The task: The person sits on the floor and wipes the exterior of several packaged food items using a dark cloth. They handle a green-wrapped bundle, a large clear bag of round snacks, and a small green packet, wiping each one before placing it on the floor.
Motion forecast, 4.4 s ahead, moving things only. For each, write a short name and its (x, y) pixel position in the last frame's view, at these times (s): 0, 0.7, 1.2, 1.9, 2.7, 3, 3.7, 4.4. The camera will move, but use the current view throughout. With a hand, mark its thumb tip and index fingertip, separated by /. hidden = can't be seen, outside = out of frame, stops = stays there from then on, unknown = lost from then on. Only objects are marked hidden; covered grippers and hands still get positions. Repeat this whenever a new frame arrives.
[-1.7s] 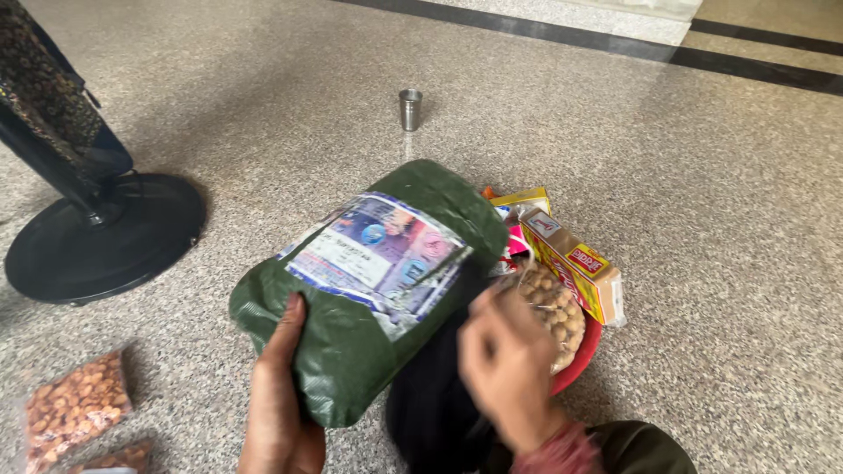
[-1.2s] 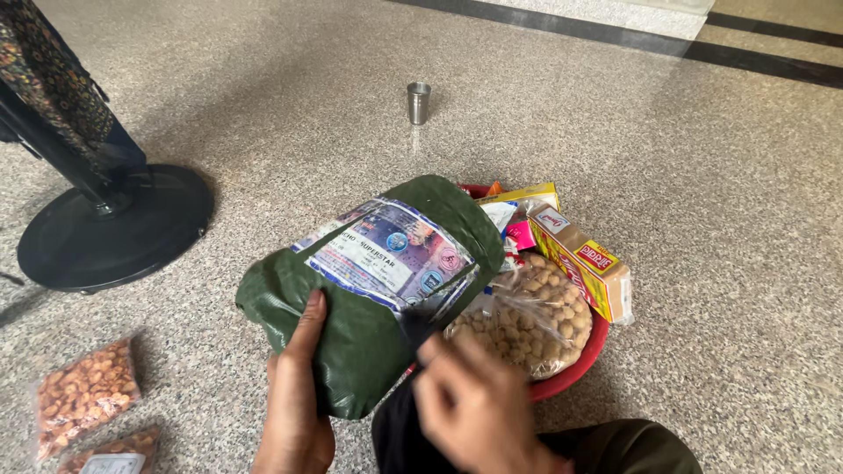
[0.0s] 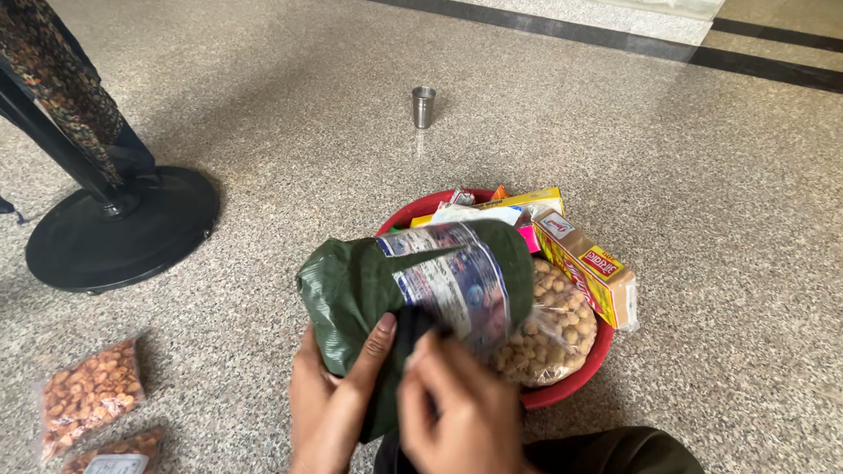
green drawstring bundle with printed labels: (408, 305) (415, 316) (424, 313) (411, 370) (370, 370) (394, 378) (372, 352) (360, 360)
dark cloth: (415, 349) (442, 416) (490, 408) (487, 371) (463, 351) (505, 352) (485, 317) (465, 337)
left hand: (390, 318)/(352, 316) (408, 330)/(354, 307) (361, 325)/(344, 309) (425, 424)/(397, 283) (397, 415)/(397, 344) (422, 428)/(410, 346) (395, 399)/(381, 323) (399, 406)/(404, 327)
right hand: (415, 370)/(414, 346) (479, 310)/(481, 303) (541, 284)/(532, 275) (429, 395)/(466, 372) (438, 463)/(432, 367) (503, 436)/(495, 346) (482, 315)/(492, 285) (479, 336)/(472, 306)

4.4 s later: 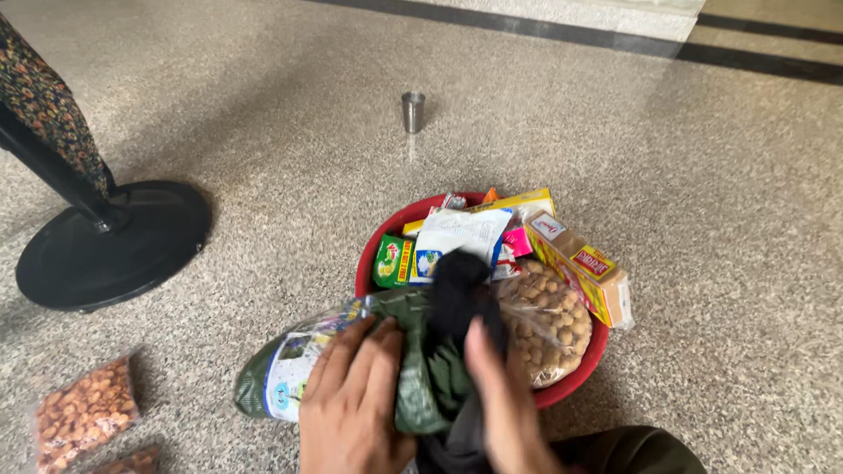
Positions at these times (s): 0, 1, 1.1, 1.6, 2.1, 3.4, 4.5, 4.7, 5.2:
green drawstring bundle with printed labels: (356, 362) (367, 358) (357, 358) (365, 365) (378, 358) (378, 356) (361, 362) (367, 364) (337, 360)
dark cloth: (461, 336) (484, 324) (472, 338) (488, 321) (473, 360) (494, 418) (488, 347) (512, 349) (448, 368)
left hand: (396, 408)/(398, 329) (424, 420)/(434, 351) (402, 409)/(409, 332) (409, 425)/(420, 356) (395, 383)/(366, 322) (400, 392)/(330, 329) (437, 435)/(404, 355) (433, 430)/(410, 358) (414, 410)/(407, 345)
right hand: (475, 335)/(468, 305) (488, 279)/(480, 278) (484, 347)/(485, 315) (493, 284)/(480, 269) (533, 392)/(518, 329) (541, 324)/(530, 300) (495, 358)/(502, 303) (551, 302)/(532, 286) (464, 394)/(461, 321)

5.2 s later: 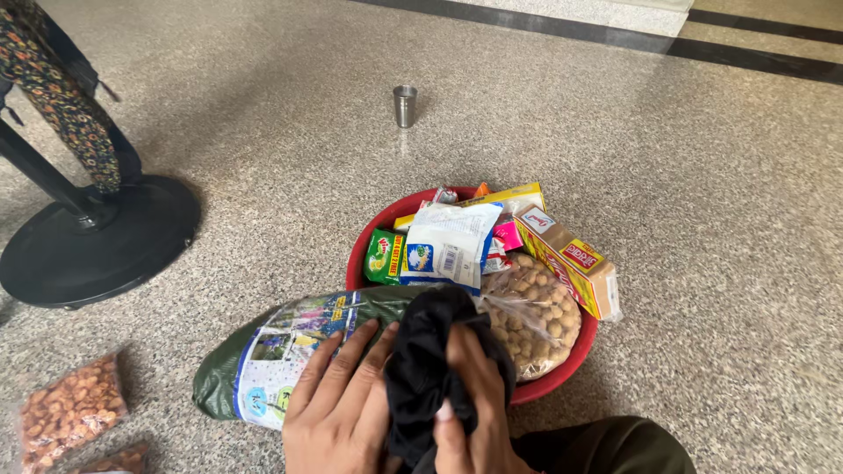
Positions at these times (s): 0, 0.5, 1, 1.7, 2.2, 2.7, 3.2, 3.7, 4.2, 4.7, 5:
green drawstring bundle with printed labels: (323, 362) (374, 338) (365, 361) (400, 363) (391, 325) (351, 358) (336, 358) (319, 349) (346, 377) (357, 375) (368, 379)
dark cloth: (435, 369) (514, 355) (456, 369) (487, 422) (458, 373) (425, 356) (411, 345) (378, 341) (426, 367) (421, 339) (448, 387)
left hand: (401, 411)/(394, 347) (378, 381)/(316, 318) (367, 375)/(309, 332) (423, 346)/(360, 265) (404, 373)/(357, 265) (327, 344)/(330, 310) (304, 357)/(317, 313) (308, 349)/(327, 326) (323, 361)/(328, 322) (326, 360)/(344, 321) (330, 359)/(330, 319)
right hand: (451, 395)/(448, 322) (596, 330)/(561, 288) (482, 329)/(457, 304) (495, 349)/(450, 342) (438, 384)/(470, 334) (398, 389)/(427, 335) (405, 258)/(386, 246) (346, 386)/(378, 316) (438, 311)/(419, 290) (402, 323)/(419, 261) (458, 324)/(428, 311)

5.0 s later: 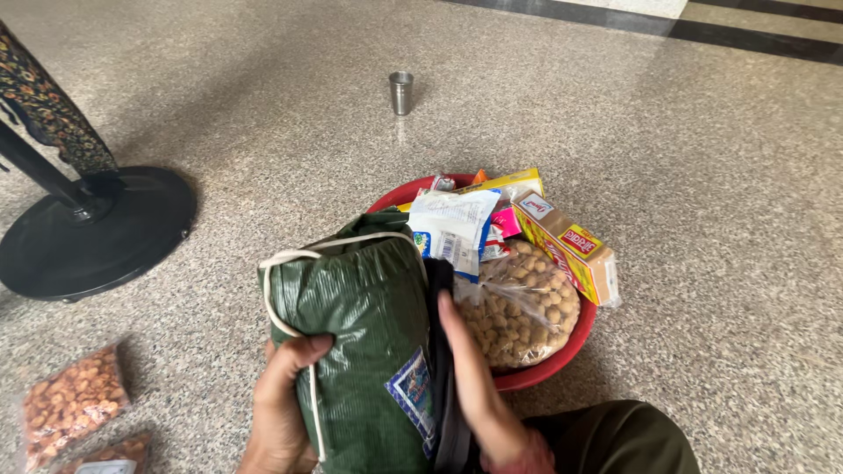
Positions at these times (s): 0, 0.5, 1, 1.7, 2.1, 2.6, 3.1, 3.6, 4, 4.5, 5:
green drawstring bundle with printed labels: (362, 355) (351, 353) (337, 357) (347, 308) (380, 354) (326, 330) (377, 368) (376, 363) (373, 352) (408, 379) (385, 360)
dark cloth: (444, 362) (418, 331) (461, 400) (398, 406) (462, 351) (390, 409) (455, 330) (439, 338) (423, 386) (489, 331) (432, 428)
left hand: (323, 337)/(323, 300) (317, 341)/(327, 310) (243, 330)/(278, 304) (328, 336)/(308, 294) (363, 393)/(351, 341) (296, 350)/(324, 326) (355, 400)/(360, 355) (366, 378)/(370, 347) (347, 368)/(380, 354) (375, 410)/(407, 368) (350, 385)/(376, 360)
right hand: (451, 300)/(422, 290) (398, 345)/(418, 269) (462, 355)/(415, 358) (388, 453)/(398, 409) (449, 346)/(465, 297) (355, 440)/(399, 355) (413, 364)/(459, 308) (398, 357)/(451, 300) (385, 451)/(415, 397) (455, 337)/(490, 276) (391, 472)/(418, 411)

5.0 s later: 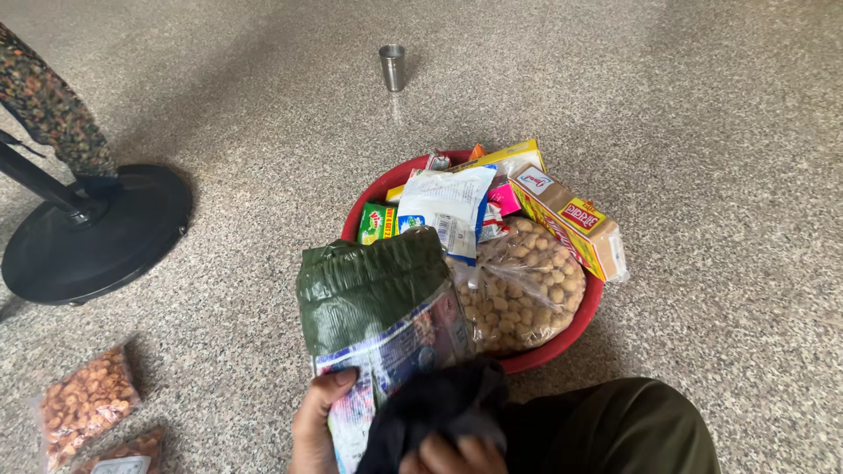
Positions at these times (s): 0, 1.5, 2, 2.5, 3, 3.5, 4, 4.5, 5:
green drawstring bundle with printed labels: (382, 349) (371, 356) (346, 336) (350, 359) (354, 356) (356, 345) (391, 358) (367, 351) (383, 360)
dark cloth: (432, 415) (446, 314) (387, 406) (419, 358) (415, 331) (420, 373) (471, 364) (420, 377) (491, 412)
left hand: (346, 375)/(373, 349) (352, 391)/(352, 333) (323, 356)/(357, 349) (337, 353)/(332, 329) (346, 352)/(358, 336) (342, 357)/(342, 327) (367, 377)/(362, 332) (345, 365)/(366, 346) (312, 365)/(352, 339)
right hand: (393, 460)/(417, 398) (422, 349)/(446, 275) (364, 464)/(357, 431) (397, 296)/(410, 253) (375, 313)/(406, 264) (389, 400)/(425, 340) (474, 286)/(443, 275) (400, 426)/(428, 359) (487, 378)/(445, 369)

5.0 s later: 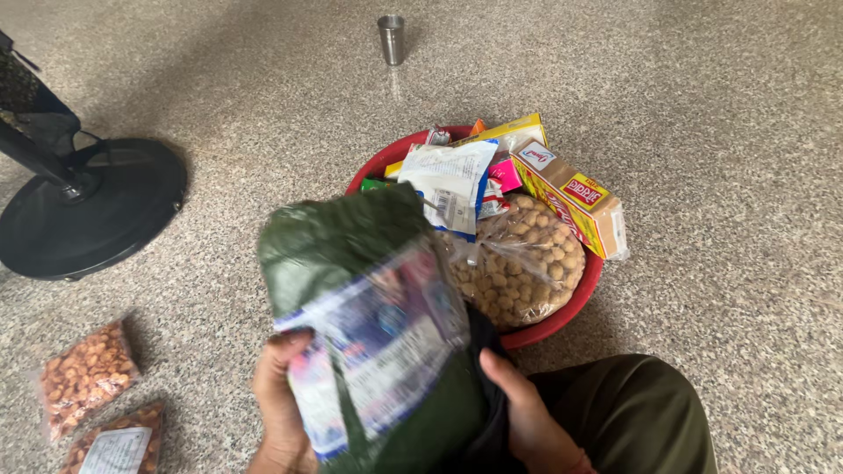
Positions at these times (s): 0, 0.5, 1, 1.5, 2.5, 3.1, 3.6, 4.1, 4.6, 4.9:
green drawstring bundle with printed labels: (379, 336) (406, 276) (367, 316) (347, 323) (355, 330) (380, 345) (337, 355) (336, 365) (274, 361) (257, 370)
dark cloth: (487, 388) (480, 389) (450, 396) (426, 356) (429, 390) (466, 337) (454, 363) (450, 369) (450, 339) (450, 339)
left hand: (308, 339)/(348, 315) (392, 331)/(329, 280) (374, 368)/(308, 293) (323, 344)/(352, 330) (300, 348)/(364, 344) (314, 330)/(383, 337) (261, 340)/(319, 336) (258, 352)/(332, 351) (202, 370)/(297, 345) (176, 394)/(255, 355)
right hand: (484, 355)/(442, 346) (468, 365)/(486, 323) (422, 402)/(436, 351) (420, 399)/(415, 338) (382, 430)/(406, 339) (491, 288)/(461, 273) (439, 277)/(448, 252) (404, 295)/(428, 298) (327, 325)/(335, 311) (320, 320)/(313, 340)

